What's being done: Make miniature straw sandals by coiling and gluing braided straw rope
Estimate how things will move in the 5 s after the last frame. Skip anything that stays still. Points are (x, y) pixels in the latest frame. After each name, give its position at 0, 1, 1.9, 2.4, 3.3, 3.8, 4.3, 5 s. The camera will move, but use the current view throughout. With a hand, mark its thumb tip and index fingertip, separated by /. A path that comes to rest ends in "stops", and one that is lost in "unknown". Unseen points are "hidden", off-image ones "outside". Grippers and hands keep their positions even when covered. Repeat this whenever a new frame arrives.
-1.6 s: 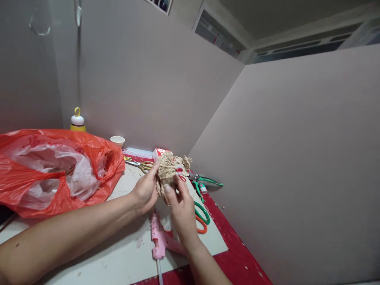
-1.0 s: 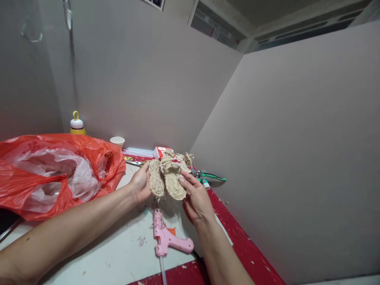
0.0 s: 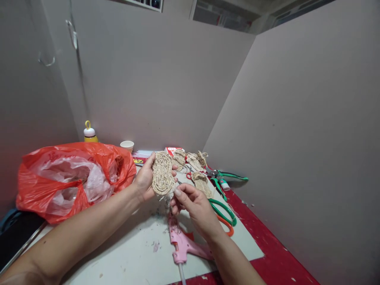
coiled straw sole: (163, 173) (168, 179) (169, 183) (163, 174) (157, 191) stops
left hand: (155, 155)/(173, 162) (167, 162)/(176, 164) (164, 162)/(178, 167) (154, 150)/(171, 152) (156, 164)/(156, 163) (174, 163)/(166, 174) (184, 223)/(186, 234) (158, 184)/(154, 174)
right hand: (174, 189)/(175, 199) (159, 210)/(161, 210) (176, 200)/(176, 214) (158, 229)/(163, 226) (187, 180)/(185, 182) (200, 178)/(195, 189) (187, 181)/(184, 177) (199, 178)/(194, 190)

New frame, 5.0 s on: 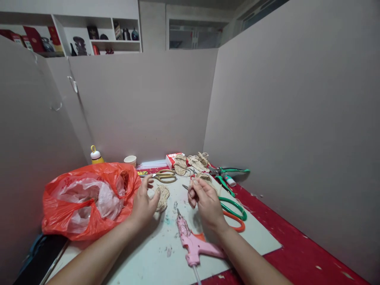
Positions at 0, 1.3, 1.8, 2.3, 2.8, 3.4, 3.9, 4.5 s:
coiled straw sole: (162, 197) (174, 229) (168, 249) (158, 255) (156, 257) (152, 254) stops
left hand: (160, 191)/(156, 183) (167, 244)/(172, 198) (160, 260)/(168, 217) (151, 268)/(153, 225) (150, 267)/(155, 232) (149, 257)/(153, 225) stops
right hand: (192, 178)/(191, 191) (182, 245)/(168, 212) (173, 255)/(161, 233) (163, 262)/(154, 243) (162, 260)/(158, 250) (160, 264)/(159, 239) (158, 258)/(159, 239) (159, 259)/(156, 236)

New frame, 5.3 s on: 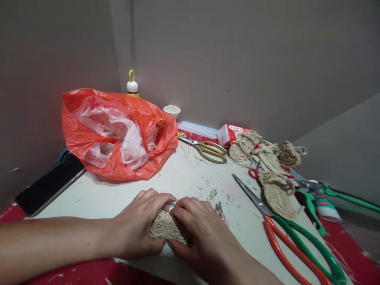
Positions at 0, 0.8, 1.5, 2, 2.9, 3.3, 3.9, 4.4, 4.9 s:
coiled straw sole: (170, 226) (173, 216) outside (285, 281) (259, 242) (256, 236) (257, 246) (252, 244) (256, 240)
left hand: (160, 238)/(176, 205) (162, 227)/(169, 186) (247, 242)/(227, 238) (247, 222)/(225, 221) (226, 215)/(218, 220) (225, 223)/(218, 218) (220, 225)/(213, 226) (217, 222)/(213, 226) (221, 220)/(226, 215)

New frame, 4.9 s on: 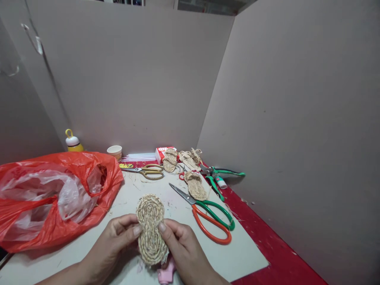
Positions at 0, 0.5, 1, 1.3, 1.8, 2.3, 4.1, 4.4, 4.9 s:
coiled straw sole: (151, 230) (141, 221) (133, 210) (125, 194) (120, 198) stops
pink hot glue gun: (166, 272) (166, 272) (166, 272) (166, 272) (166, 272) (166, 272) (240, 222) (245, 228) (244, 226)
left hand: (142, 229)/(149, 223) (140, 218)/(147, 223) (133, 210)/(134, 207) (118, 195)/(115, 182) (159, 234)/(158, 228) (151, 230)/(153, 229) (145, 194)/(143, 186) (140, 197)/(142, 200) (141, 200)/(148, 199)
right hand: (159, 223)/(162, 244) (160, 227)/(157, 245) (173, 210)/(178, 216) (173, 214)/(174, 226) (180, 218)/(156, 237) (168, 240)/(145, 242) (246, 233)/(251, 225) (250, 234)/(249, 226) (198, 163)/(199, 158)

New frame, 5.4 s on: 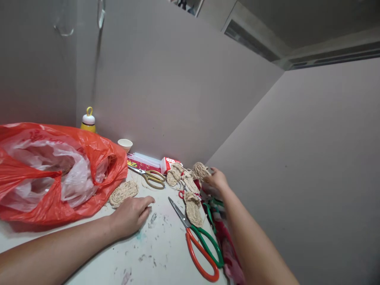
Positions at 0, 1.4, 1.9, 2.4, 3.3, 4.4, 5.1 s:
left hand: (149, 209)/(154, 206) (147, 213)/(149, 220) (148, 216)/(148, 219) unknown

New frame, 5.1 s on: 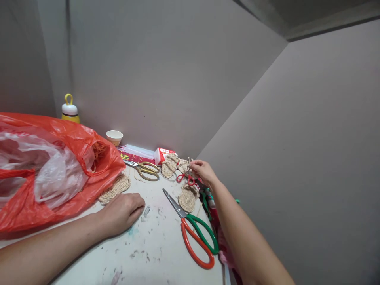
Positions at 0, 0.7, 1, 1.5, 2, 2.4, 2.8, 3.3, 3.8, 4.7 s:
coiled straw sole: (115, 188) (115, 188) (115, 188) (115, 188) (115, 188) (122, 182) (122, 183) (133, 190) (134, 198) (137, 201)
straw sandal with red-trimmed strap: (189, 196) (189, 196) (189, 196) (189, 196) (189, 196) (189, 196) (190, 197) (193, 194) (184, 191) (174, 191)
left hand: (142, 208)/(141, 216) (145, 199)/(147, 194) (148, 191)/(144, 196) (140, 183)/(143, 187) (116, 179)/(114, 177) (123, 182)/(117, 178) (125, 185)/(116, 184) (131, 193)/(130, 192) (144, 194)/(140, 185) (144, 197)/(145, 190)
right hand: (188, 163)/(187, 162) (178, 161)/(177, 161) (155, 184)/(158, 185) (178, 174)/(180, 179) (150, 279)/(155, 271) (151, 275)/(151, 271) (195, 190)/(199, 189) (199, 189)/(200, 186) (193, 190)/(192, 182) (181, 186)/(180, 177)

